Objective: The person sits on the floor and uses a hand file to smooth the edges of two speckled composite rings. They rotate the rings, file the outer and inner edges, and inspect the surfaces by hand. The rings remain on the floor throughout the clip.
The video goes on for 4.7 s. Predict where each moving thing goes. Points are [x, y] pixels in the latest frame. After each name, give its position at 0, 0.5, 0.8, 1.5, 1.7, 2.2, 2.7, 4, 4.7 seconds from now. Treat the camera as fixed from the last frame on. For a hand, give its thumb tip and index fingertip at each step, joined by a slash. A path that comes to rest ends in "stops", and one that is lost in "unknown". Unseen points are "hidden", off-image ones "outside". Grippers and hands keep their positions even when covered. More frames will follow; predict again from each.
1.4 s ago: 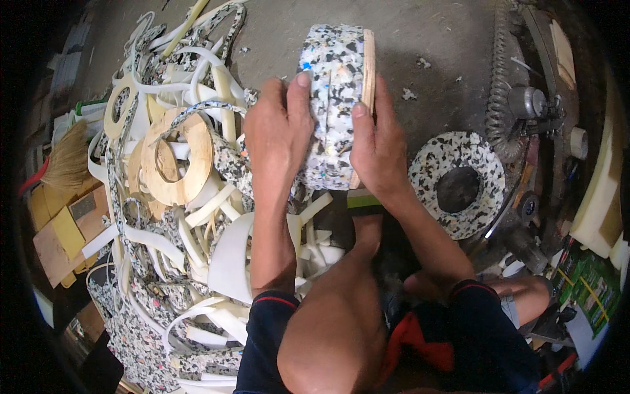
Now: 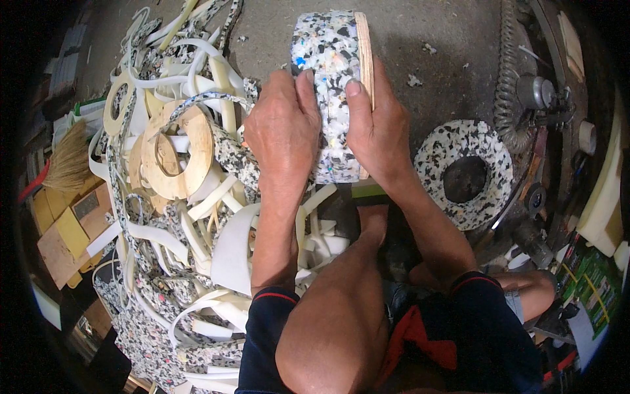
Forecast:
thick speckled foam ring with plywood base: [333, 97] [344, 108] [342, 105] [345, 102] [345, 103] [340, 105] [346, 89] [346, 98] [349, 108]
left hand: [306, 76]/[291, 97] [304, 96]/[297, 127] [309, 85]/[299, 124] [310, 84]/[312, 120] [306, 85]/[312, 123] [310, 93]/[309, 124] [328, 130]/[318, 148] [317, 98]/[315, 126] [321, 91]/[317, 119]
right hand: [347, 88]/[371, 63] [363, 70]/[380, 67] [367, 96]/[373, 70] [368, 100]/[383, 71] [371, 100]/[384, 68] [356, 114]/[382, 75] [379, 118]/[400, 79] [360, 106]/[380, 75] [368, 93]/[380, 66]

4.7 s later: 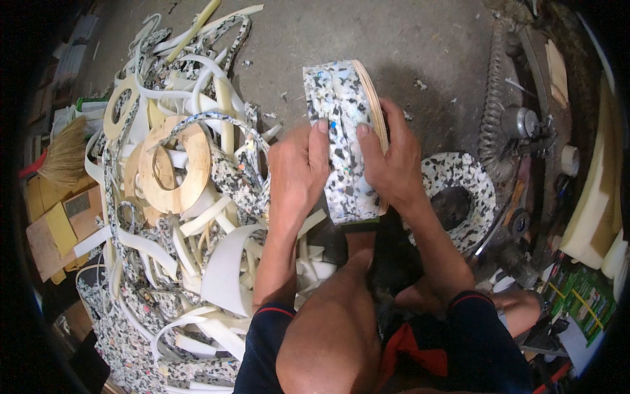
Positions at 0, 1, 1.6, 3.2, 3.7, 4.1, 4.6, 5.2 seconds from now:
thick speckled foam ring with plywood base: [345, 141] [338, 120] [342, 116] [342, 117] [339, 118] [340, 121] [343, 121] [346, 124]
left hand: [322, 124]/[315, 149] [394, 160]/[372, 116] [340, 164]/[320, 142] [299, 145]/[298, 148] [303, 143]/[297, 145] [293, 142]/[285, 139] [323, 121]/[294, 103] [311, 99]/[297, 80]
right hand: [363, 129]/[376, 103] [411, 132]/[397, 124] [419, 116]/[419, 110] [384, 167]/[399, 133] [386, 106]/[405, 90] [393, 129]/[409, 114] [361, 86]/[366, 58] [315, 83]/[315, 62]

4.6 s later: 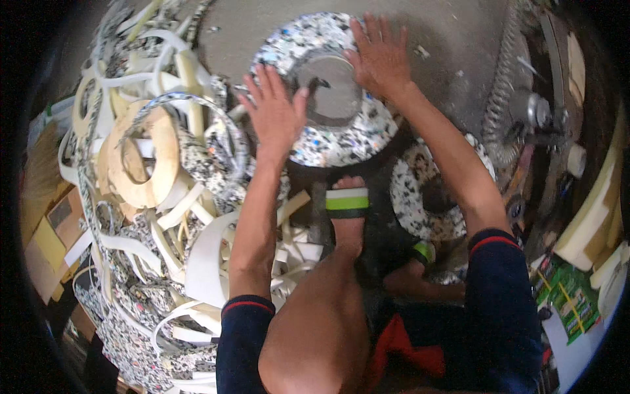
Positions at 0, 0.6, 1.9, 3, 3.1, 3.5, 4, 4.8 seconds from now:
thick speckled foam ring with plywood base: [327, 91] [331, 93] [318, 106] [320, 102] [323, 100] [328, 95] stops
long knife-like file with wooden handle: hidden hidden [473, 234] [435, 78] [428, 75] [411, 58] [401, 49] [422, 58]
left hand: [303, 91]/[268, 71] [288, 66]/[270, 44] [335, 40]/[301, 31] [366, 75]/[344, 48] [368, 78]/[345, 49] [369, 78]/[346, 52] stops
right hand: [349, 50]/[357, 17] [293, 47]/[293, 23] [453, 246]/[463, 244] [438, 141]/[430, 114] [437, 144]/[429, 117] [429, 131]/[418, 101] [419, 119]/[409, 97] [428, 123]/[420, 96]

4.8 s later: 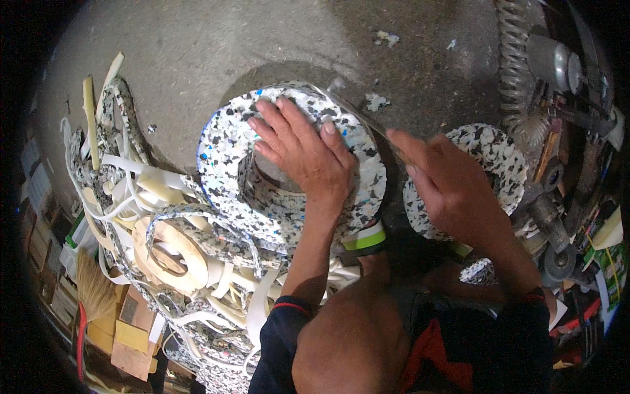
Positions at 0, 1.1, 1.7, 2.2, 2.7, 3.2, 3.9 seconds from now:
long knife-like file with wooden handle: [372, 125] [345, 122] [386, 157] [381, 154] [371, 140] [363, 135] [431, 169]
right hand: [420, 174]/[399, 137] [407, 180]/[393, 152] [421, 206]/[412, 170] [413, 206]/[405, 170] [409, 197]/[399, 161] [404, 201]/[393, 166] [441, 213]/[438, 187]

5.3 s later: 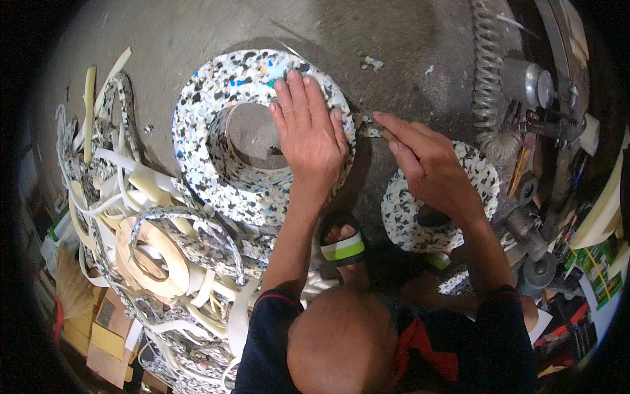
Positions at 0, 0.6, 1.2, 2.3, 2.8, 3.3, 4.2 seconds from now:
thick speckled foam ring with plywood base: [263, 138] [258, 141] [258, 141] [270, 121] [280, 117] [230, 130] [232, 128]
long knife-like file with wooden handle: [362, 112] [361, 126] [369, 132] [376, 86] [381, 96] [387, 52] [332, 127]
left hand: [336, 111]/[307, 79] [331, 111]/[304, 81] [331, 110]/[304, 80] [177, 167]/[206, 150] [201, 162]/[222, 152] [252, 214]/[238, 208] [257, 93]/[205, 93]
right hand: [401, 148]/[383, 119] [392, 168]/[385, 139] [398, 173]/[388, 142] [370, 98]/[362, 100] [374, 104]/[368, 105] [377, 55]/[379, 54] [364, 176]/[355, 136]

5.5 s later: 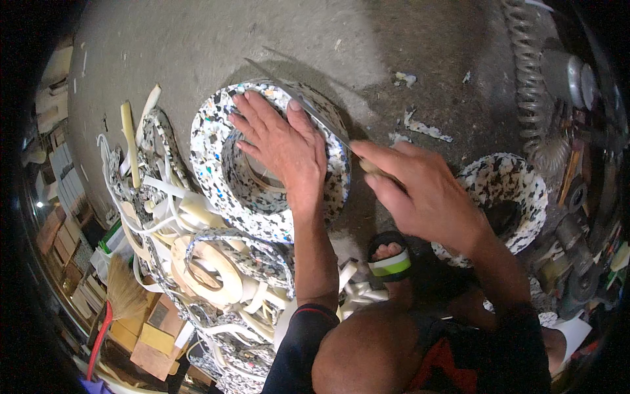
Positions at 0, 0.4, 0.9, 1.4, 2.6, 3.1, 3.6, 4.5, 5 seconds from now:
thick speckled foam ring with plywood base: [270, 162] [270, 160] [271, 159] [270, 160] hidden hidden [272, 162] [290, 112] [288, 110]
long knife-like file with wooden handle: [337, 136] [346, 146] [325, 128] [318, 121] [321, 119] [329, 131] [362, 154] [424, 133] [421, 111]
right hand: [375, 180]/[361, 143] [379, 184]/[365, 150] [369, 172]/[353, 140] [361, 164]/[346, 132] [359, 162]/[347, 133] [363, 168]/[351, 137] [392, 184]/[379, 155] [433, 180]/[429, 143] [440, 158]/[433, 121]

